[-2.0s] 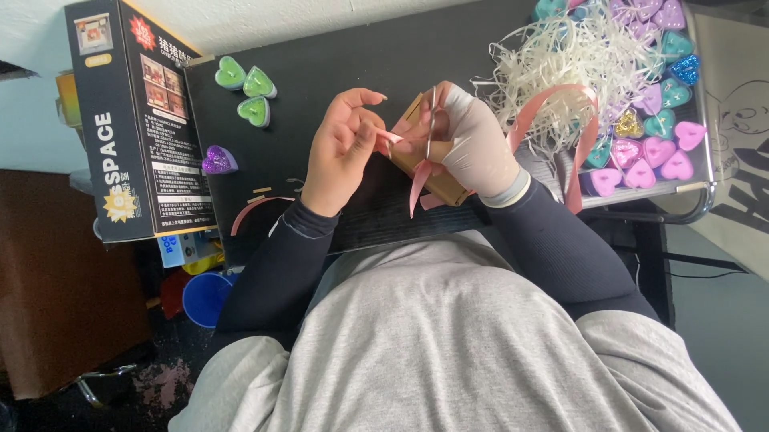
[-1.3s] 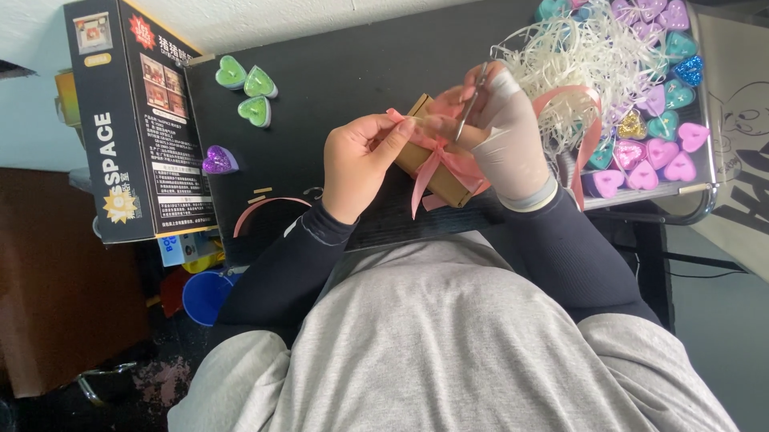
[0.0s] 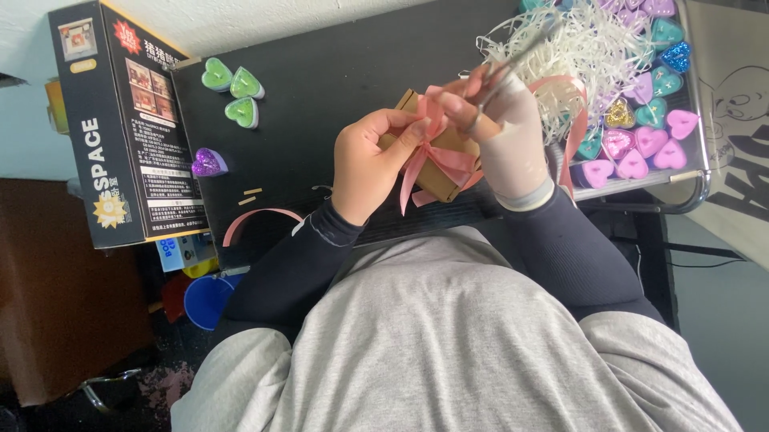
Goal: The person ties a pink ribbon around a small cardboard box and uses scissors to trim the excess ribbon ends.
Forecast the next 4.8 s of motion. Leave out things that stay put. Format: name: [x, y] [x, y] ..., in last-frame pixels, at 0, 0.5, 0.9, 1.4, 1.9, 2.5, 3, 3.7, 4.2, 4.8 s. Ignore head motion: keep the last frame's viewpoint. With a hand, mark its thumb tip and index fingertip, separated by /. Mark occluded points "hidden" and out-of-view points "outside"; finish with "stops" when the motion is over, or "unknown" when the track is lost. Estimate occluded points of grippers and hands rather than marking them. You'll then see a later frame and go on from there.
small metal scissors: [505, 74] [451, 162] [455, 164] [452, 165] [453, 164] [451, 162] [453, 164] stops
left hand: [423, 128]/[424, 125] [420, 137]/[426, 136] [425, 145]/[428, 143] [428, 150]/[430, 150] [430, 152]/[432, 150] [430, 151]/[433, 151] [429, 154]/[430, 153] [430, 161]/[430, 162] stops
right hand: [444, 111]/[467, 97] [451, 204]/[479, 192] [455, 210]/[477, 193] [450, 206]/[475, 190] [453, 205]/[468, 186] [452, 198]/[473, 187] [459, 199]/[472, 182] [458, 207]/[477, 190] [459, 205]/[474, 189] [470, 197]/[473, 185]

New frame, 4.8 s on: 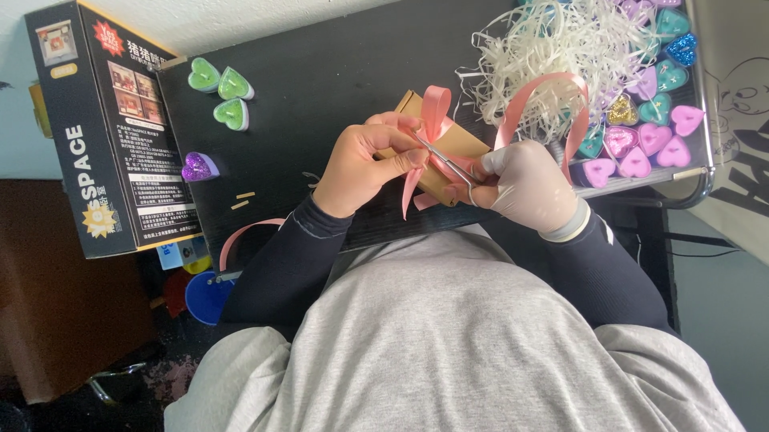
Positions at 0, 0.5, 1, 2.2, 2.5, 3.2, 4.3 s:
small cardboard box with pink bow: [434, 145] [434, 144] [431, 146] [414, 140] [418, 143] [419, 138] [419, 133]
small metal scissors: [452, 166] [461, 156] [453, 162] [452, 152] [454, 142] [490, 140] [523, 143]
short pink ribbon strip: [248, 226] [248, 226] [248, 226] [248, 226] [248, 226] [248, 226] [310, 64]
left hand: [424, 159]/[425, 158] [424, 161]/[425, 160] [400, 141]/[420, 103] [337, 156]/[328, 126] [321, 117]/[311, 96] [203, 180]/[227, 168] [296, 73]/[288, 66]
right hand: [467, 195]/[471, 182] [474, 186]/[477, 172] [467, 188]/[469, 181] [442, 180]/[460, 122] [463, 154]/[454, 110] [448, 161]/[471, 143] [473, 172]/[491, 164]

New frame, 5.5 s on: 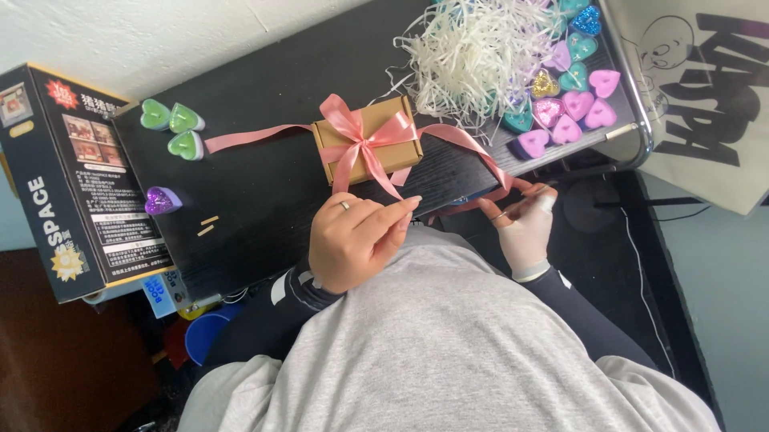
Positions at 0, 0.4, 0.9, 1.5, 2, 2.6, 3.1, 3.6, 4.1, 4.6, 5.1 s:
small metal scissors: [517, 209] [584, 185] [680, 60] [617, 108] [502, 169] [546, 124] [511, 147] [454, 153] [441, 150] [428, 172] [429, 172]
long pink satin ribbon: [502, 182] [522, 202] [464, 156] [421, 151] [370, 198] [402, 203] [267, 111] [249, 127] [234, 130] stops
left hand: [406, 216]/[411, 201] [451, 221]/[445, 204] [481, 180]/[469, 155] [435, 208]/[439, 192] [299, 119]/[320, 121] [407, 210]/[410, 193] [258, 128]/[244, 100] [259, 172]/[204, 148] [234, 222]/[210, 164] [371, 179]/[386, 161] [382, 200]/[384, 183]
right hand: [485, 201]/[526, 192] [521, 206]/[549, 182] [558, 139]/[557, 95] [523, 166]/[531, 106] [437, 215]/[446, 165] [471, 191]/[480, 152] [454, 195]/[465, 173] [419, 191]/[432, 172] [408, 180]/[426, 164] [396, 195]/[422, 166] [397, 196]/[426, 165]

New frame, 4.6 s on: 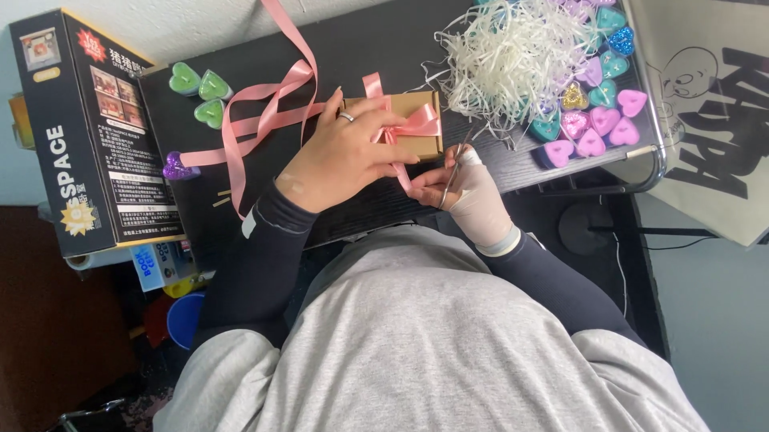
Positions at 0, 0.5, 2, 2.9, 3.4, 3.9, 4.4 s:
small cardboard box with pink bow: [392, 130] [392, 130] [406, 124] [399, 153] [390, 157] [390, 157] [373, 168]
small metal scissors: [454, 172] [454, 172] [489, 163] [486, 123] [486, 137] [494, 120] [482, 108]
left hand: [398, 171]/[415, 154] [403, 193]/[408, 177] [423, 179]/[418, 171] [418, 158]/[418, 147] [432, 169]/[430, 172] [427, 156]/[424, 165] [411, 148]/[402, 148]
right hand: [419, 191]/[448, 165] [419, 192]/[451, 165] [439, 178]/[472, 158] [449, 164]/[461, 131] [440, 160]/[462, 128] [448, 143]/[471, 120] [438, 131]/[460, 116]

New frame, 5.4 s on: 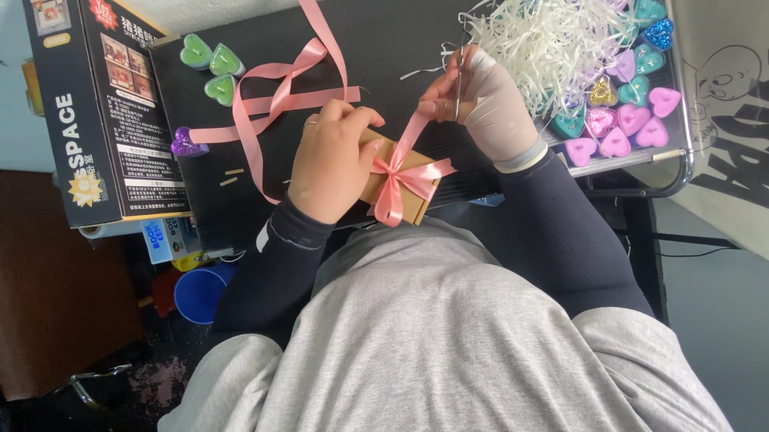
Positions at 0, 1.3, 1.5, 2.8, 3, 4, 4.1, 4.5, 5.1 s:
small cardboard box with pink bow: [389, 179] [410, 186] stops
small metal scissors: [459, 82] [480, 86] [481, 76] [477, 90] [476, 92] [526, 64] [525, 71] [485, 158] [482, 130]
left hand: [373, 145]/[377, 125] [420, 131]/[412, 129] [423, 135]/[418, 127] [428, 128]/[424, 120] [426, 126]/[424, 120] [419, 144]/[437, 118] [417, 145]/[438, 110] [422, 142]/[426, 62] [429, 143]/[437, 130]
right hand: [425, 106]/[448, 78] [435, 122]/[456, 92] [433, 121]/[452, 93] [428, 120]/[457, 96] [428, 119]/[460, 92] [456, 103]/[478, 95] [463, 116]/[483, 112] [466, 189]/[494, 173] [459, 150]/[500, 61]

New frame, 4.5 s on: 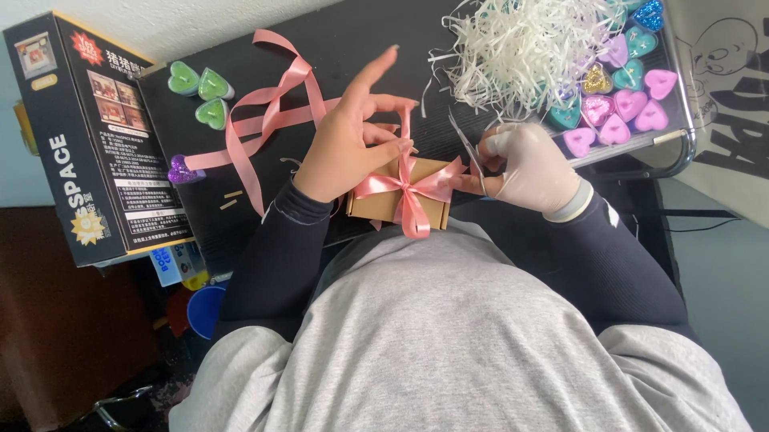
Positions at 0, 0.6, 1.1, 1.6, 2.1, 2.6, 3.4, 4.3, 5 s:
small metal scissors: [471, 154] [466, 125] [401, 117] [405, 119] [400, 110] [467, 99] [472, 61] [439, 153] [438, 153]
left hand: [404, 144]/[400, 62] [412, 144]/[419, 130] [415, 124]/[405, 133] [415, 127]/[404, 135] [409, 115]/[397, 122] [409, 143]/[420, 133] [411, 130]/[380, 108] [407, 129]/[381, 105] [408, 137]/[386, 116]
right hand: [454, 186]/[483, 168] [445, 148]/[477, 54] [430, 144]/[448, 147] [431, 156]/[439, 134] [422, 143]/[428, 123] [445, 124]/[472, 84] [435, 108]/[454, 93] [452, 201]/[470, 182] [446, 204]/[473, 189]

